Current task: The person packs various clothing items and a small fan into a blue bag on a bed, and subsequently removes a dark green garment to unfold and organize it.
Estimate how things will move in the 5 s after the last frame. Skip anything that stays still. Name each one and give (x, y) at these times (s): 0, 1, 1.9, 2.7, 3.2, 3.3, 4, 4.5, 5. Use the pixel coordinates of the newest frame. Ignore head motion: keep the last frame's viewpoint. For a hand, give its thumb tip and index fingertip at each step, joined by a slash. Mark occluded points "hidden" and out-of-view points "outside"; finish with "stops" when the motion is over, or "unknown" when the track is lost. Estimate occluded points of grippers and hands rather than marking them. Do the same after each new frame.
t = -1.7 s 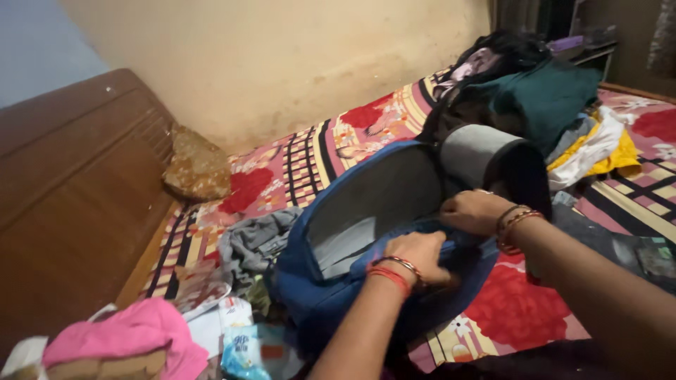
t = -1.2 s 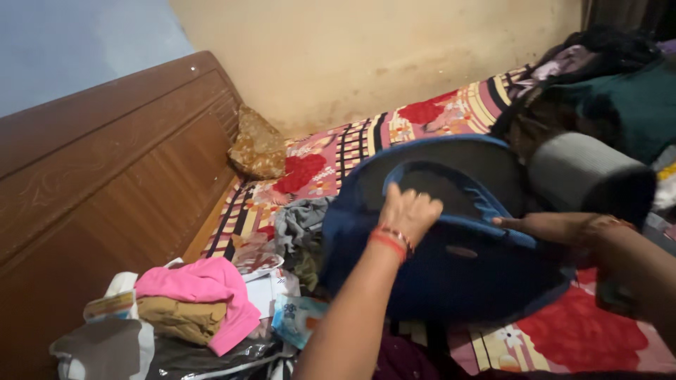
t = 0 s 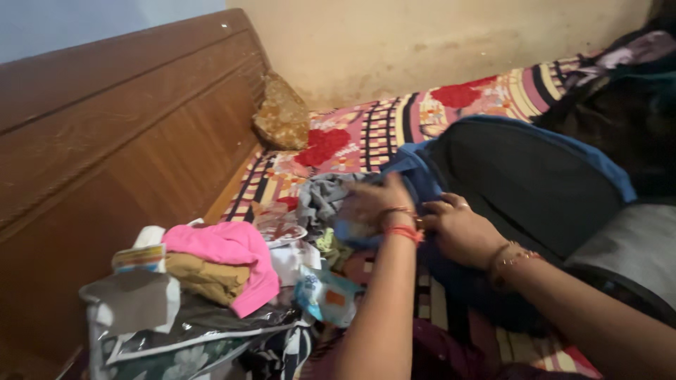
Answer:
blue bag: (512, 216) (502, 214) (452, 191) (421, 196) (421, 186) (420, 187) (421, 177) (439, 180) (419, 158)
dark green garment with brown patterned panel: (623, 121) (623, 121) (623, 121) (623, 121) (623, 121) outside outside outside outside
left hand: (390, 170)/(335, 185) (447, 204)/(431, 172) (359, 133)/(366, 120) (520, 170)/(513, 149) (555, 180)/(544, 149) (552, 179)/(544, 147) (547, 166)/(547, 145) (578, 192)/(589, 142) (585, 206)/(569, 192)
right hand: (438, 240)/(415, 221) (554, 196)/(551, 175) (552, 167)/(547, 153) (504, 179)/(503, 169) (610, 154)/(613, 137) (628, 153)/(638, 131) outside (634, 175)/(631, 168) (597, 200)/(588, 195)

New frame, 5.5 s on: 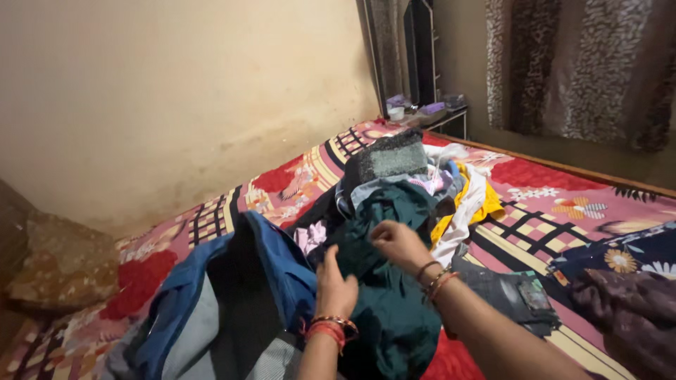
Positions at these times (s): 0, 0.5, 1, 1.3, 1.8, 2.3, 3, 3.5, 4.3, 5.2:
dark green garment with brown patterned panel: (386, 280) (380, 195) (355, 187) (308, 199) (307, 238) (287, 239) (243, 212) (273, 178) (290, 200) (28, 365)
left hand: (348, 276)/(333, 246) (362, 226)/(345, 200) (365, 211)/(345, 200) (336, 194)/(343, 202) (279, 150)/(284, 131) (271, 109)/(206, 72) outside (102, 31)/outside (205, 47)/(188, 2) (162, 195)/(149, 183)
right hand: (377, 243)/(373, 238) (406, 232)/(418, 221) (378, 219)/(377, 210) (344, 214)/(334, 211) (330, 139)/(349, 91) (290, 77)/(283, 78) (295, 172)/(293, 161) (315, 19)/(317, 24) outside (321, 239)/(318, 240)

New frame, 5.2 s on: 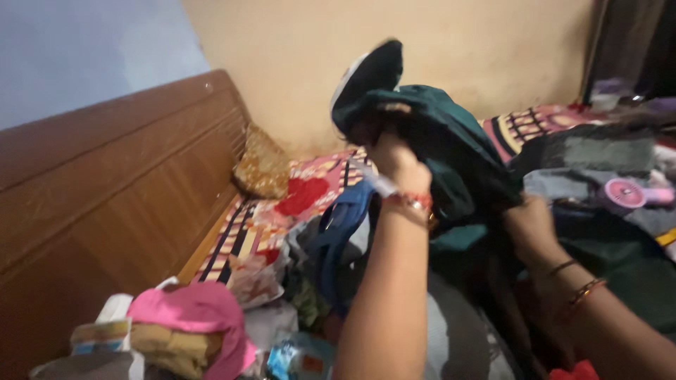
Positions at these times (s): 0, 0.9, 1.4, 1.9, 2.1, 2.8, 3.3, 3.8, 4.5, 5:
dark green garment with brown patterned panel: (444, 179) (423, 207) (474, 192) (544, 187) (564, 157) (593, 162) (569, 154) (555, 130) (603, 145) (548, 133)
left hand: (394, 120)/(384, 108) (440, 201)/(438, 187) (507, 176)/(509, 165) (542, 190)/(537, 177) (558, 181)/(548, 169) outside/(559, 29) (563, 22)/outside (442, 11)/outside outside outside
right hand: (501, 209)/(497, 208) (465, 236)/(485, 164) (538, 257)/(535, 223) (587, 203)/(634, 128) (573, 170)/(608, 127) outside outside outside outside outside

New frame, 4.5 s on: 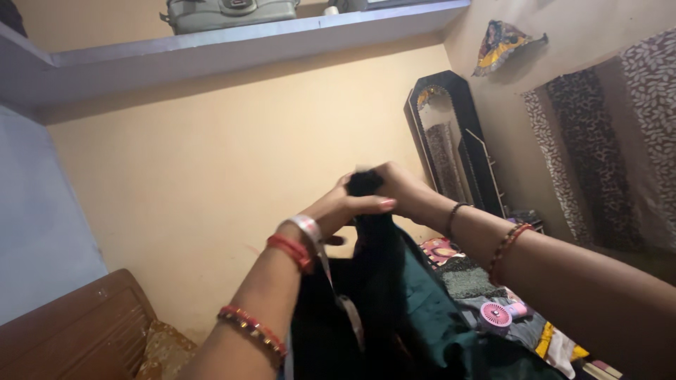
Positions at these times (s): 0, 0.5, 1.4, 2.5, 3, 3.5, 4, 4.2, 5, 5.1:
dark green garment with brown patterned panel: (386, 306) (367, 295) (359, 288) (357, 288) (386, 258) (392, 274) (424, 243) (422, 235) (425, 233) (434, 239)
left hand: (385, 210)/(360, 181) (308, 171)/(311, 177) (238, 115)/(238, 122) (228, 119)/(224, 113) (230, 168)/(232, 155) (245, 145)/(253, 147) (330, 169)/(319, 136) (315, 157)/(312, 149) (346, 115)/(342, 126) (354, 108)/(352, 118)
right hand: (364, 194)/(364, 195) (388, 204)/(372, 195) (394, 203)/(388, 209) (394, 229)/(396, 210) (429, 148)/(421, 136) (429, 187)/(418, 188) (472, 135)/(468, 132) (468, 125)/(466, 125) (399, 102)/(412, 102) (387, 100)/(396, 98)

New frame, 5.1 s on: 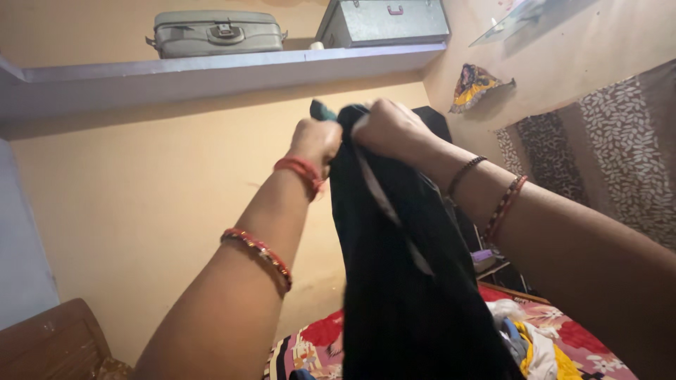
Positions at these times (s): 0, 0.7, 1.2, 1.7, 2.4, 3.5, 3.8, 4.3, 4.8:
blue bag: (302, 375) (302, 375) (302, 375) (302, 375) (302, 375) outside outside stops
dark green garment with brown patterned panel: (412, 269) (426, 293) (506, 276) (562, 294) outside outside outside outside outside
left hand: (333, 134)/(331, 144) (376, 108)/(369, 114) (433, 75)/(427, 83) (372, 144)/(373, 139) outside/(359, 375) outside outside outside outside
right hand: (364, 127)/(374, 125) (400, 126)/(383, 105) (434, 240)/(514, 184) (508, 236)/(526, 170) outside outside outside outside outside

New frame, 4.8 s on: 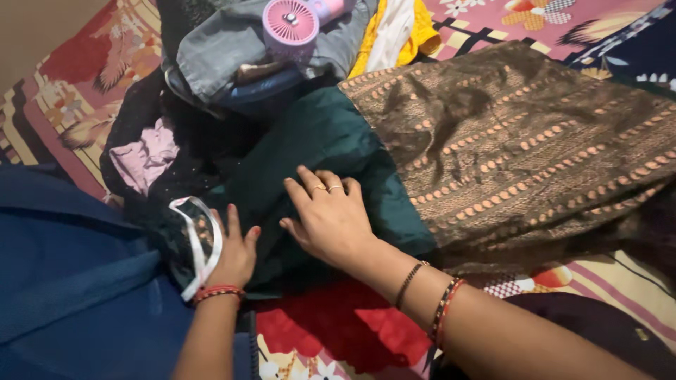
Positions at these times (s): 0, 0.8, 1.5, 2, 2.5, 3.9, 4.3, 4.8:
dark green garment with brown patterned panel: (370, 179) (366, 186) (380, 192) (388, 190) (401, 190) (399, 189) (411, 173) (418, 151)
left hand: (257, 232)/(230, 207) (270, 228)/(237, 205) (467, 258)/(438, 185) (457, 207)/(454, 189) (485, 198)/(471, 196) (507, 186)/(496, 154) (506, 208)/(495, 172) (487, 213)/(481, 178)
right hand: (283, 229)/(288, 179) (357, 195)/(363, 149) (488, 254)/(454, 163) (488, 232)/(474, 154) (543, 142)/(527, 120) (613, 142)/(599, 122) (623, 114)/(614, 59) (625, 106)/(647, 75)

